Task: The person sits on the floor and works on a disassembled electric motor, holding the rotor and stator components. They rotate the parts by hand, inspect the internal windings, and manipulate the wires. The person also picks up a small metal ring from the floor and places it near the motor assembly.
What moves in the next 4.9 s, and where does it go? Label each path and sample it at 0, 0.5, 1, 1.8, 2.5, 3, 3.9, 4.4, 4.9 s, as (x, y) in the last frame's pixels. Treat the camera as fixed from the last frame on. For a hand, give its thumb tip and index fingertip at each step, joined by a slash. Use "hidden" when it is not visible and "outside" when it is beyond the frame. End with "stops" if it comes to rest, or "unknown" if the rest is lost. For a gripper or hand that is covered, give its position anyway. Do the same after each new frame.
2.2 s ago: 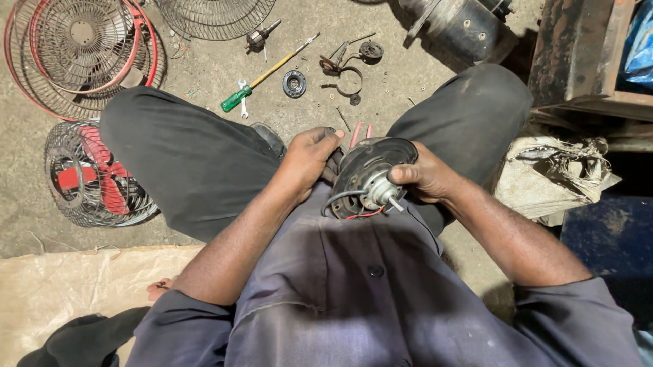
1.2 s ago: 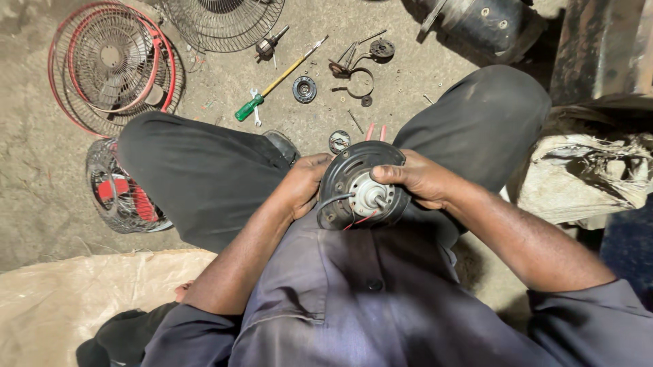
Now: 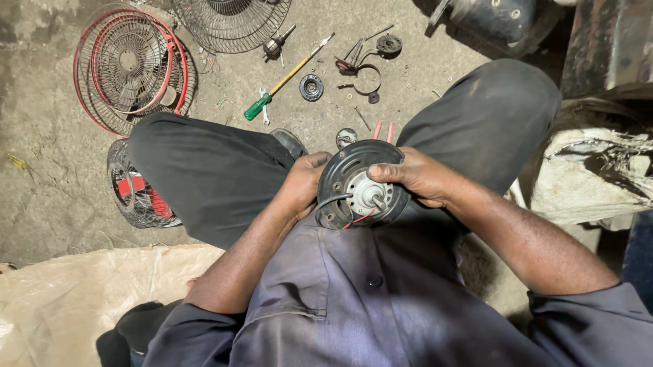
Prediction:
black electric motor with round flange and wires: (363, 187) (366, 184) (366, 185) (365, 186) (363, 177) (359, 101) (336, 93) (346, 147) (380, 182)
left hand: (340, 162)/(345, 169) (341, 173)/(347, 170) (338, 168)/(346, 168) (338, 169)/(345, 170) (323, 160)/(350, 164) (319, 88)/(348, 68) (284, 112)/(320, 88) (304, 126)/(336, 118) (369, 141)/(392, 154)
right hand: (373, 169)/(353, 162) (372, 169)/(354, 168) (370, 170)/(351, 162) (370, 172)/(353, 167) (373, 157)/(354, 146) (369, 69)/(364, 47) (350, 179)/(349, 175) (373, 195)/(373, 179) (397, 171)/(383, 134)

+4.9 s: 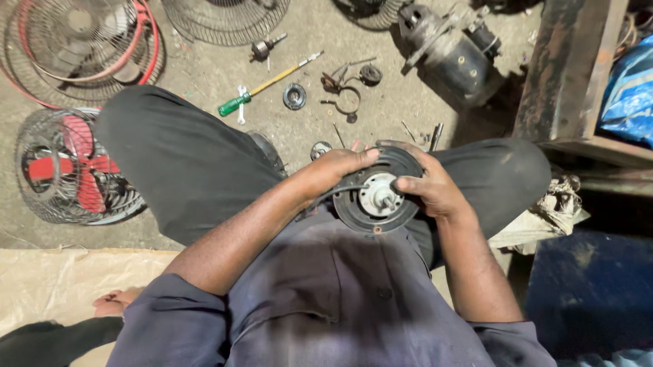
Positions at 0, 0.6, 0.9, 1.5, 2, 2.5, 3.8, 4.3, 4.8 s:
left hand: (374, 149)/(384, 166) (356, 170)/(362, 173) (360, 167)/(365, 171) (364, 172)/(366, 176) (366, 176)/(364, 180) (366, 171)/(361, 181) (361, 163)/(362, 176) (363, 165)/(364, 178) (363, 162)/(374, 157)
right hand: (404, 180)/(386, 145) (388, 171)/(381, 158) (390, 168)/(384, 153) (389, 171)/(382, 159) (391, 172)/(385, 161) (391, 173)/(385, 161) (387, 180)/(382, 166) (388, 177)/(382, 163) (405, 181)/(413, 147)

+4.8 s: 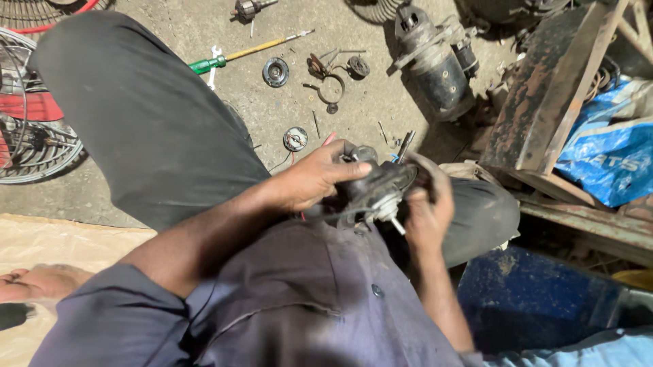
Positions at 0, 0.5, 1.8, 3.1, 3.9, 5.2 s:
black electric motor with round flange and wires: (373, 189) (369, 198) (378, 204) (367, 193) (364, 193) (357, 190)
left hand: (365, 165)/(371, 159) (354, 196)/(371, 157) (354, 206)/(368, 165) (343, 152)/(342, 154) (340, 148)/(335, 154) (330, 150)/(330, 156)
right hand: (410, 195)/(414, 157) (374, 228)/(401, 190) (425, 204)/(406, 146) (402, 203)/(368, 165) (399, 198)/(367, 167) (389, 193)/(362, 166)

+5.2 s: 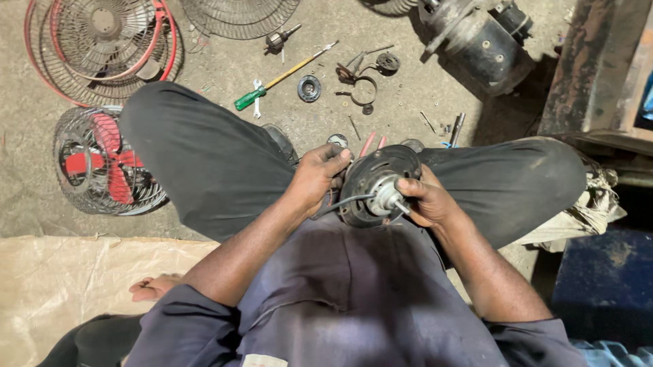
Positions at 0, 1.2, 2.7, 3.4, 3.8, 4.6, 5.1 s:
black electric motor with round flange and wires: (377, 186) (377, 187) (377, 190) (390, 195) (393, 201) (380, 184) (282, 67)
left hand: (348, 152)/(351, 159) (353, 156)/(353, 164) (351, 159)/(356, 160) (387, 238)/(371, 159) (387, 246)/(381, 162) (370, 225)/(365, 138) (281, 88)/(265, 54)
right hand: (400, 181)/(379, 161) (401, 180)/(379, 160) (400, 193)/(379, 167) (415, 217)/(393, 159) (418, 240)/(406, 166) (407, 213)/(390, 142) (448, 99)/(446, 100)

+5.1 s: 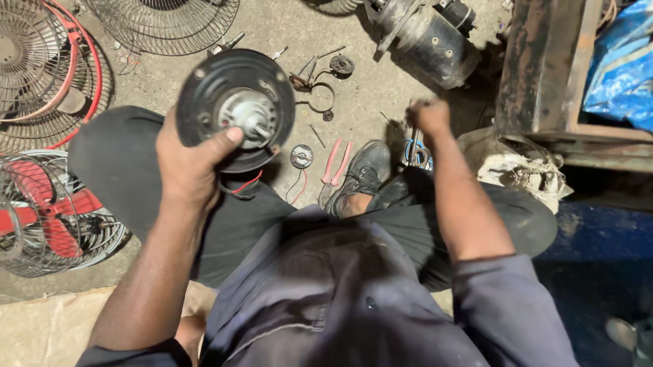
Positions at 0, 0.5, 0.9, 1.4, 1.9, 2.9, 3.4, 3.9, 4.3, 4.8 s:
black electric motor with round flange and wires: (237, 110) (248, 128) (246, 138) (244, 143) (241, 149) (249, 150) (245, 150) stops
left hand: (240, 137)/(214, 94) (250, 144)/(224, 108) (253, 155)/(217, 122) (264, 162)/(200, 122) (262, 167)/(200, 129) (265, 174)/(201, 130) (262, 172)/(195, 129) (263, 173)/(196, 132) (268, 170)/(197, 132) (262, 171)/(194, 130)
right hand: (408, 103)/(405, 104) (362, 116)/(365, 109) (361, 105)/(364, 102) (272, 158)/(274, 147) (269, 167)/(270, 158) (278, 138)/(285, 130) (278, 141)/(284, 126) (279, 154)/(279, 134) (273, 153)/(277, 136) (272, 153)/(281, 143)

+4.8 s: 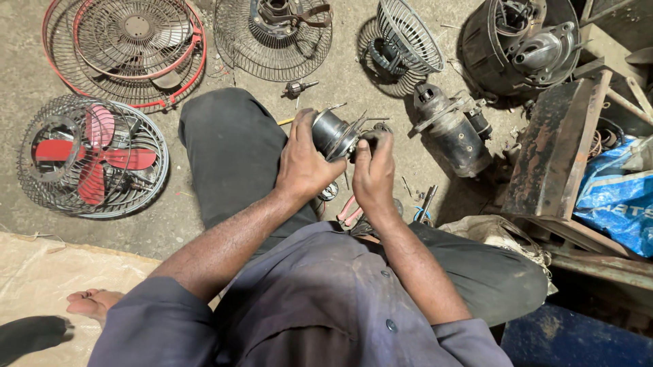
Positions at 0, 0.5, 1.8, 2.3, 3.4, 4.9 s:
black electric motor with round flange and wires: (337, 137) (337, 134) (339, 133) (338, 130) (340, 128) (441, 141)
left hand: (342, 156)/(310, 107) (348, 153)/(311, 107) (344, 156)/(317, 107) (343, 155)/(320, 103) (337, 154)/(328, 101) (431, 139)/(415, 110)
right hand: (361, 142)/(366, 140) (352, 148)/(364, 141) (356, 152)/(367, 147) (353, 153)/(361, 150) (352, 151)/(353, 152) (466, 145)/(458, 133)

